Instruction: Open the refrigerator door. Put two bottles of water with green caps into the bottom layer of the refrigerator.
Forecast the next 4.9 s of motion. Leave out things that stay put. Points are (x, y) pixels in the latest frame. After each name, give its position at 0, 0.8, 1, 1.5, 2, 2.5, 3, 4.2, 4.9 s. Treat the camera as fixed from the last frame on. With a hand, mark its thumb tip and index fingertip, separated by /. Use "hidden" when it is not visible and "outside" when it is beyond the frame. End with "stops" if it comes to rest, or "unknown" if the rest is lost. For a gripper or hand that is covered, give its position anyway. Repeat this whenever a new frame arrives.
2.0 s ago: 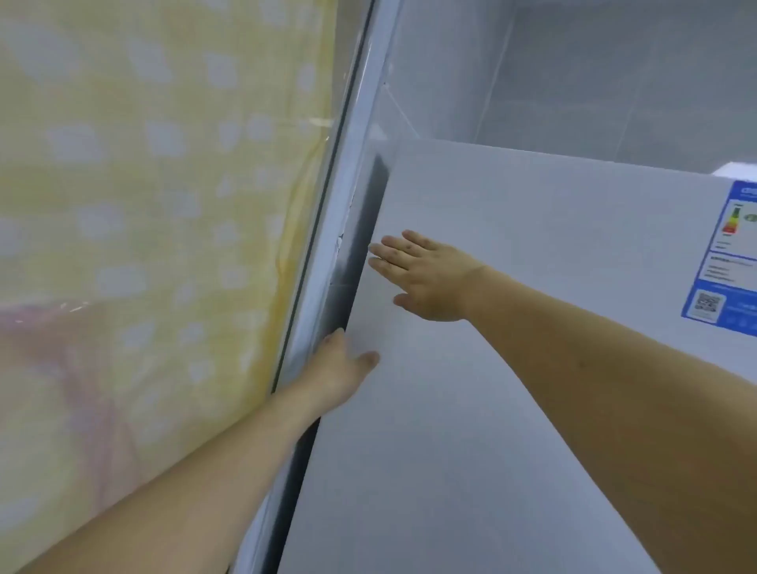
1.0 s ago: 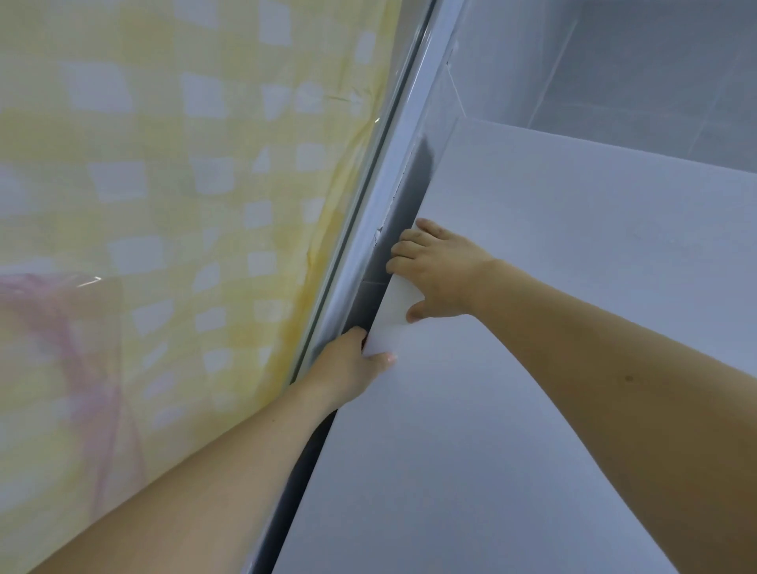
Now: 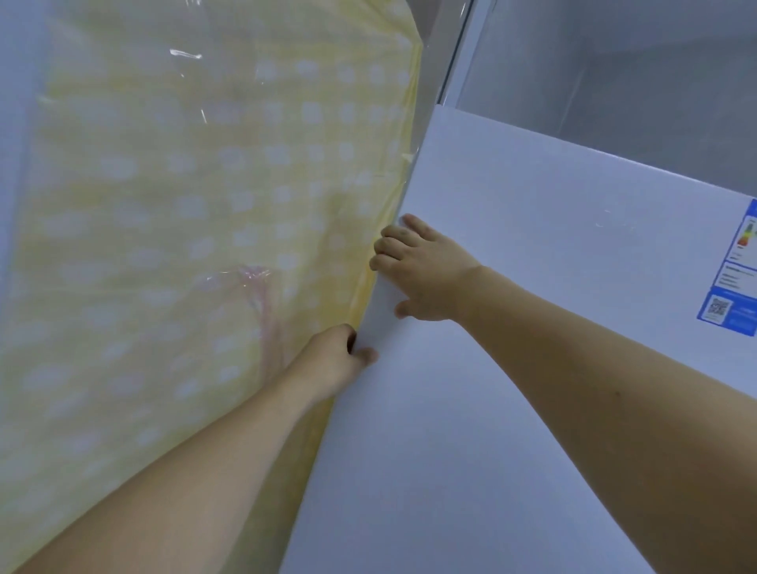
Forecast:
white refrigerator door: (520, 414) outside outside outside hidden hidden hidden hidden hidden
left hand: (376, 346)/(362, 351) (395, 438)/(364, 466) (430, 495)/(395, 548) outside unknown
right hand: (394, 310)/(371, 255) (452, 373)/(416, 283) (494, 409)/(461, 302) (621, 512)/(605, 374) unknown

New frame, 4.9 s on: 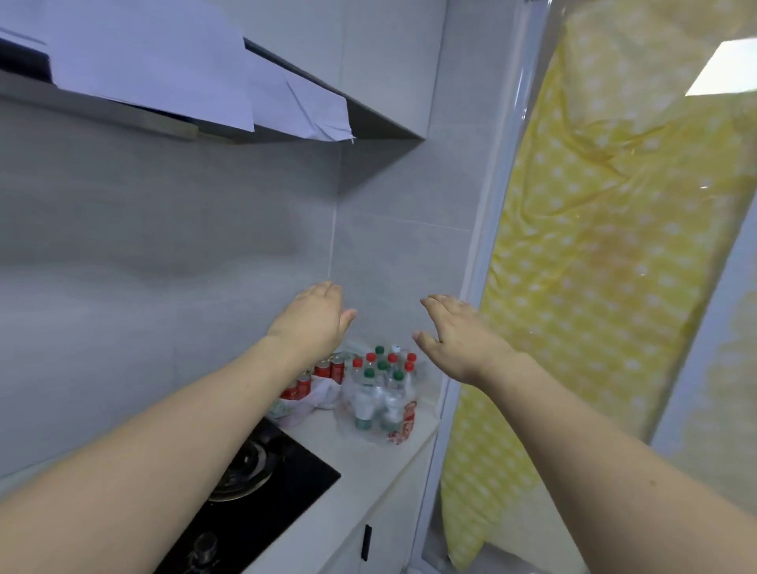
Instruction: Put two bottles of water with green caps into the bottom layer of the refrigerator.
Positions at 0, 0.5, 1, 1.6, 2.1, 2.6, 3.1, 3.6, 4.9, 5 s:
green-capped water bottle: (365, 402) (365, 402) (365, 402) (365, 402) (367, 397) (366, 402) (364, 323) (333, 322) (351, 447) (372, 478)
green-capped water bottle: (382, 386) (382, 386) (382, 386) (382, 386) (380, 385) (377, 388) (378, 326) (354, 310) (319, 400) (331, 421)
left hand: (351, 308)/(333, 286) (353, 336)/(338, 331) (354, 338)/(344, 338) (368, 355)/(360, 354) (375, 372)/(364, 372) (371, 376)/(362, 377) (370, 292)/(361, 297) (330, 278)/(329, 282) (345, 348)/(347, 362) (369, 366)/(366, 383)
right hand: (415, 326)/(422, 292) (410, 343)/(410, 318) (405, 348)/(399, 333) (386, 352)/(379, 347) (382, 367)/(382, 367) (375, 369)/(377, 368) (374, 299)/(372, 300) (347, 271)/(346, 275) (301, 350)/(306, 358) (314, 367)/(319, 375)

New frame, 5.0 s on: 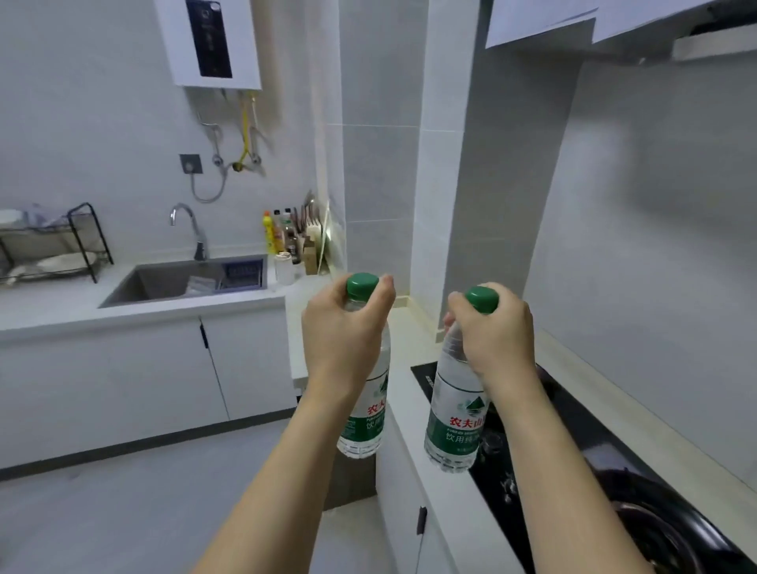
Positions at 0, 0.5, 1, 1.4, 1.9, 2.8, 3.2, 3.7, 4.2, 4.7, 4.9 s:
green-capped water bottle: (368, 381) (197, 404) outside hidden hidden hidden hidden hidden hidden hidden hidden
green-capped water bottle: (459, 388) (303, 377) (103, 457) outside hidden hidden hidden hidden hidden hidden hidden
left hand: (387, 273)/(388, 291) (182, 283)/(188, 306) outside unknown
right hand: (454, 297)/(456, 312) (270, 293)/(273, 303) outside/(8, 378) unknown

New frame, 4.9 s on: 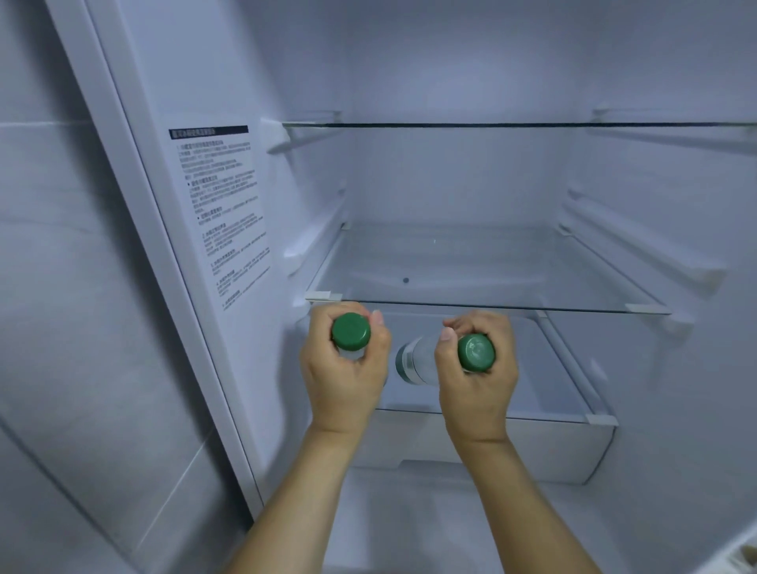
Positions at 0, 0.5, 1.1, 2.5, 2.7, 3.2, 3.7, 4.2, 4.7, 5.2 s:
green-capped water bottle: (356, 350) (363, 339) (359, 321) (361, 311) stops
green-capped water bottle: (426, 360) (414, 339) (402, 324) (394, 317) stops
left hand: (370, 310)/(360, 314) (380, 357)/(364, 327) (365, 358)/(351, 319) (356, 333)/(343, 311) (356, 341)/(342, 318) (391, 368)/(377, 338) (406, 395)/(385, 356) (409, 382)/(387, 341) (415, 394)/(378, 343) (210, 531)/(168, 435)
right hand: (450, 329)/(454, 334) (417, 358)/(434, 330) (405, 351)/(421, 322) (404, 332)/(396, 316) (417, 343)/(415, 333) (455, 377)/(471, 349) (469, 413)/(487, 368) (461, 420)/(481, 368) (457, 438)/(469, 375) (306, 533)/(320, 426)

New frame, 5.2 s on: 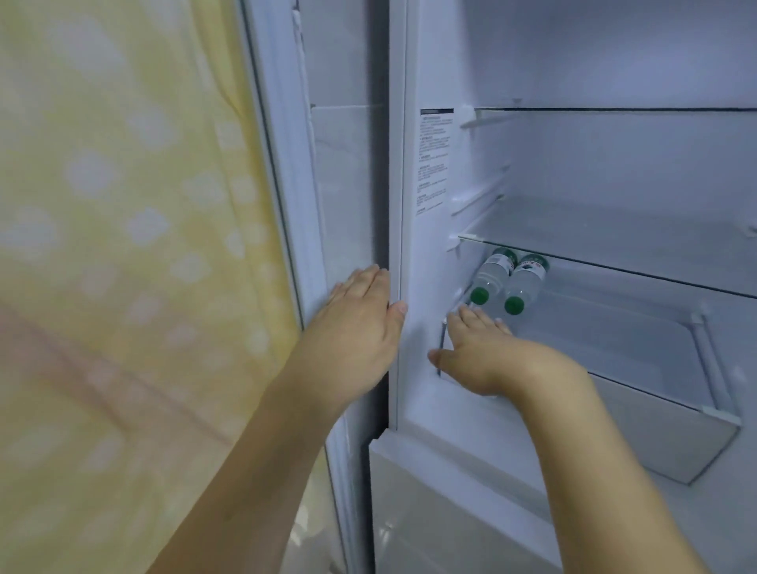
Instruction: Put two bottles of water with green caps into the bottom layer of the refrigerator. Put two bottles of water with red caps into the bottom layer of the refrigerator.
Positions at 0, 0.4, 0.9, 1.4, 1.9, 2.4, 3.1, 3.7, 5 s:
left hand: (397, 299)/(382, 262) (294, 325)/(271, 280) outside outside unknown
right hand: (431, 344)/(450, 303) (333, 357)/(348, 307) (122, 448)/(164, 357) outside unknown

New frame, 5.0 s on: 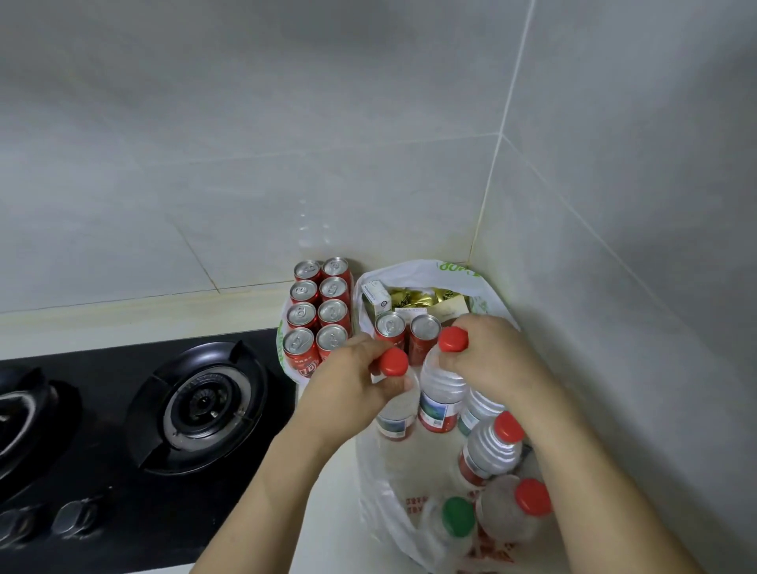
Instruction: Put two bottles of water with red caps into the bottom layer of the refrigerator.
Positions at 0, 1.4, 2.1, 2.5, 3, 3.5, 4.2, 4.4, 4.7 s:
red-capped water bottle: (397, 400) outside hidden hidden hidden hidden hidden hidden hidden
red-capped water bottle: (442, 383) (266, 371) hidden hidden hidden hidden hidden hidden hidden
left hand: (411, 378)/(402, 365) outside unknown
right hand: (443, 351)/(450, 351) (171, 226)/(198, 239) unknown

